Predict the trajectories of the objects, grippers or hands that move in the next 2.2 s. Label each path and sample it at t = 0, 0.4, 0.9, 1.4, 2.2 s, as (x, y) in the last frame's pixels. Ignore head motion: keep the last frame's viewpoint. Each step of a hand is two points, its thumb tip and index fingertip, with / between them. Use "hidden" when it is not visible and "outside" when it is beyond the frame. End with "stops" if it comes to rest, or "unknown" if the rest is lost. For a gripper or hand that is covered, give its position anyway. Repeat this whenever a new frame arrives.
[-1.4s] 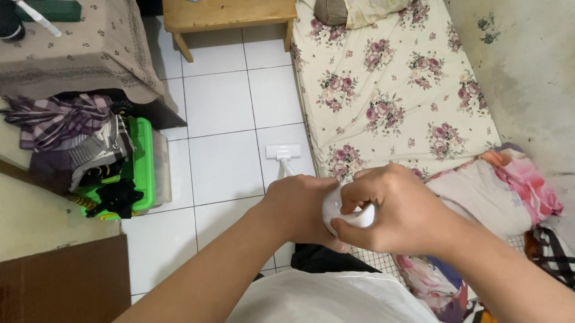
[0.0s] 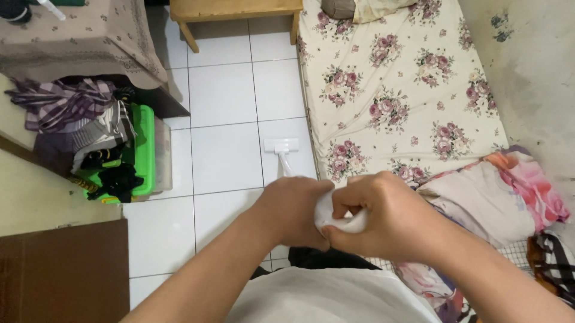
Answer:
white stick vacuum cleaner: (324, 207) (326, 206) (323, 221) (317, 277) outside
left hand: (322, 247)/(323, 207) (325, 242)/(329, 204) (321, 252)/(327, 207) (311, 322)/(318, 270) outside/(305, 309)
right hand: (330, 232)/(340, 218) (333, 226)/(344, 220) (331, 247)/(342, 239) (321, 313)/(347, 295) outside

